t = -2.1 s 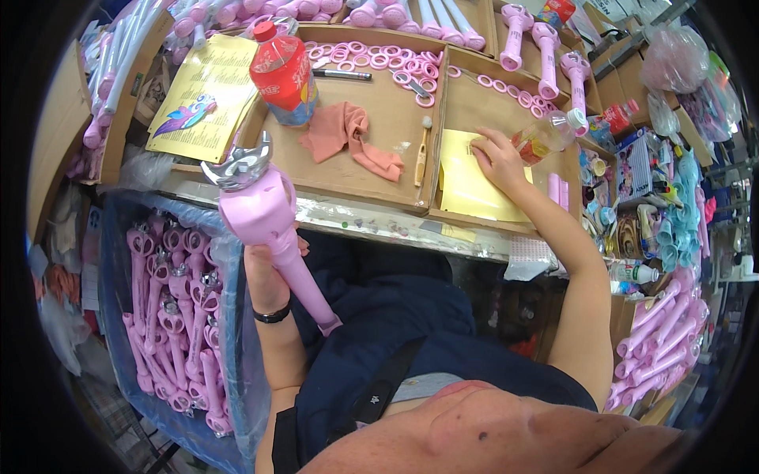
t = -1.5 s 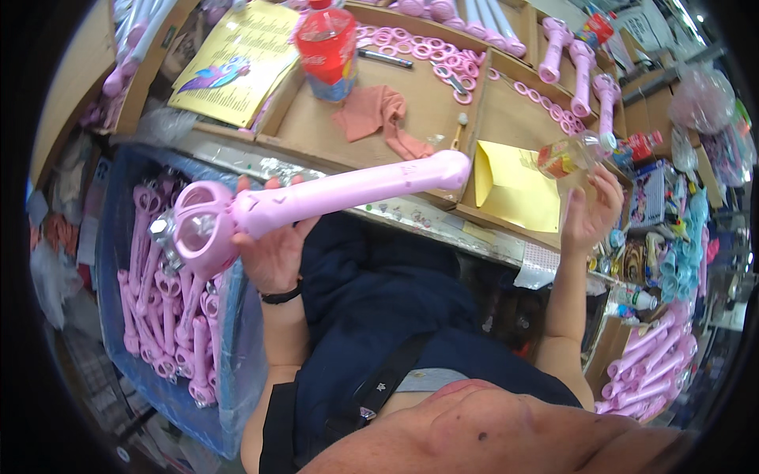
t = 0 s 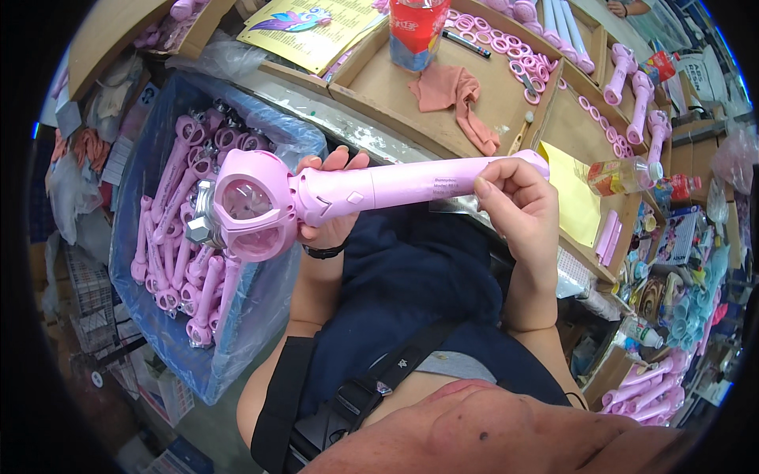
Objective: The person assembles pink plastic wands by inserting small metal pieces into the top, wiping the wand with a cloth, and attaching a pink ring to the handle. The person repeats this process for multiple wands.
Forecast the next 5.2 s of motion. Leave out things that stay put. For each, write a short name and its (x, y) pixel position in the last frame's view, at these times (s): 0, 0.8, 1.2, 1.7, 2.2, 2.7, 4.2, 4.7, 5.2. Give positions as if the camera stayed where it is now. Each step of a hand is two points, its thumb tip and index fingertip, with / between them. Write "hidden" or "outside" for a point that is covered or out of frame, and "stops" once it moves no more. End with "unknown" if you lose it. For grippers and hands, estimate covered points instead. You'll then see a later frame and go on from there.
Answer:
pink wand with silver crown: hidden (353, 191) (354, 192) (340, 152) (411, 80) (420, 83) (637, 89) stops
clear printed label sticker: (451, 186) (445, 185) (443, 184) (429, 189) (425, 161) hidden hidden hidden hidden
right hand: (480, 186)/(479, 180) (473, 177)/(472, 173) (461, 183)/(467, 178) (466, 229)/(468, 184) (411, 220)/(431, 185) (419, 212)/(445, 182) (552, 164)/(558, 157) (557, 128)/(563, 116) (520, 129)/(520, 116)

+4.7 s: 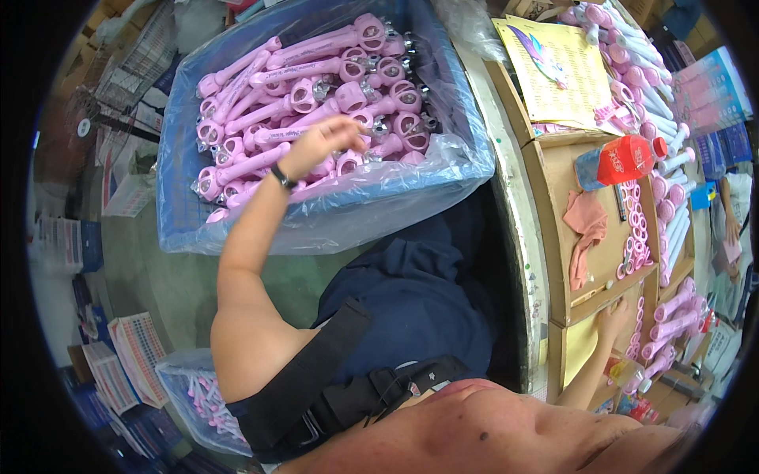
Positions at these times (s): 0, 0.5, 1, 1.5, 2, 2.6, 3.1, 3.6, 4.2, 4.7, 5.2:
pink wand with silver crown: hidden (311, 127) (414, 141) (550, 279) (572, 288) (601, 300) (606, 267) (527, 216) (515, 191) (491, 181) (507, 199)
salmon cloth: (585, 230) (585, 230) (579, 202) (618, 251) (578, 267) (613, 283) (514, 289) (473, 332) (495, 317) (504, 327) (491, 307)
left hand: (351, 138)/(362, 135) (290, 138)/(287, 118) (374, 208)/(382, 183) (539, 306)/(541, 289) (511, 328)/(528, 299) (513, 290)/(528, 275) (550, 267)/(561, 224) (531, 147)/(554, 167) (496, 120)/(535, 146) (470, 99)/(496, 120) (518, 148)/(534, 159)
right hand: (610, 301)/(620, 297) (602, 288)/(610, 281) (582, 213)/(579, 203) (595, 275)/(604, 267) (599, 269)/(598, 257) (636, 289)/(629, 265) (514, 281)/(527, 271) (506, 332)/(475, 310) (528, 316)/(502, 291) (512, 309)/(504, 287) (522, 297)/(513, 277)

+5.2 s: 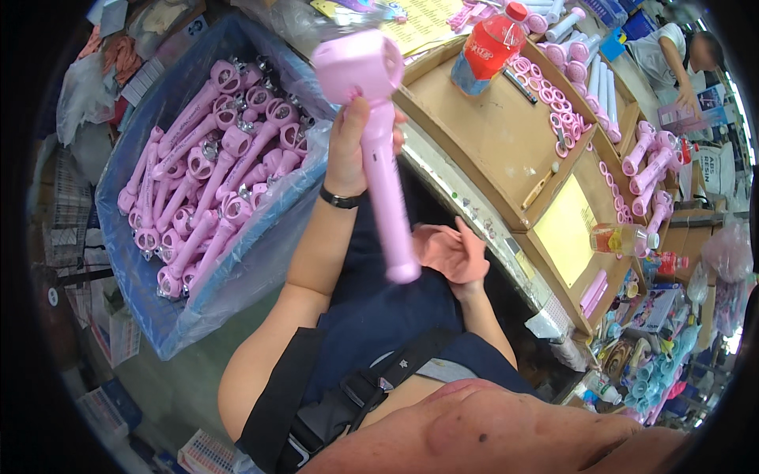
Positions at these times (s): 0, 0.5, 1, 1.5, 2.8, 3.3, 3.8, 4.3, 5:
pink wand with silver crown: (377, 148) (433, 202) (443, 201) (455, 211) (468, 221) (466, 206) (455, 235) (449, 226) (451, 219)
salmon cloth: (449, 251) (501, 167) (490, 216) (494, 224) (501, 241) (468, 242) (505, 242) (510, 253) (483, 262)
left hand: (355, 98)/(386, 98) (454, 213)/(436, 180) (448, 224)/(442, 183) (467, 238)/(446, 187) (462, 246)/(456, 197) (457, 236)/(448, 183) (457, 269)/(478, 238) (448, 255)/(472, 184) (446, 219)/(465, 160)
right hand: (471, 226)/(453, 213) (528, 156)/(520, 124) (492, 170)/(489, 155) (502, 172)/(494, 148) (519, 196)/(515, 174) (444, 207)/(485, 175) (524, 190)/(508, 178) (525, 199)/(504, 177) (489, 219)/(500, 172)

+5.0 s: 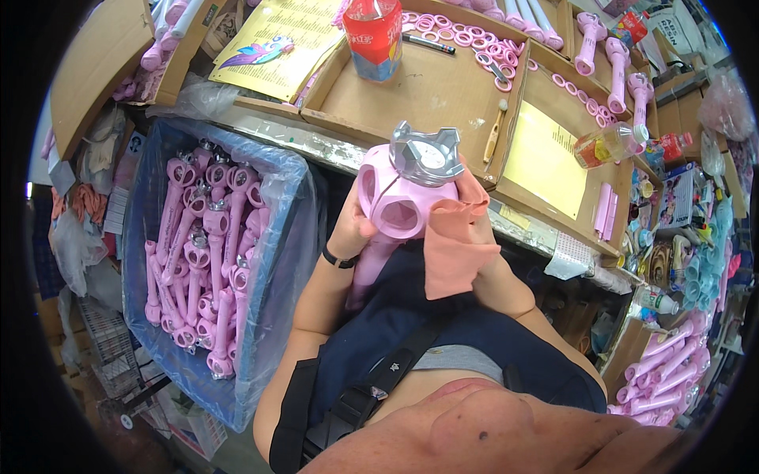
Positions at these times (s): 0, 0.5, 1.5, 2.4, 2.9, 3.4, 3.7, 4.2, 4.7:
pink wand with silver crown: (394, 219) (375, 221) (402, 201) (416, 195) (415, 198) (417, 197) (415, 198) (405, 205) (341, 166)
salmon cloth: (455, 241) (470, 179) (476, 125) stops
small thin blade tool: hidden hidden (509, 234) (480, 180) (484, 179) (480, 183) (508, 195) hidden hidden
left hand: (378, 227)/(392, 151) (307, 204)/(384, 151) (378, 165)/(419, 174) (424, 190)/(412, 158) (424, 190)/(413, 163) (422, 189)/(411, 160) (421, 189)/(412, 165) (407, 204)/(405, 165) (293, 162)/(330, 132)
right hand: (425, 205)/(426, 148) (439, 146)/(444, 128) (502, 235)/(506, 228) (469, 178)/(480, 178) (471, 177)/(482, 181) (467, 183)/(479, 185) (492, 193)/(502, 191) (507, 228)/(512, 205) (391, 254)/(403, 204)

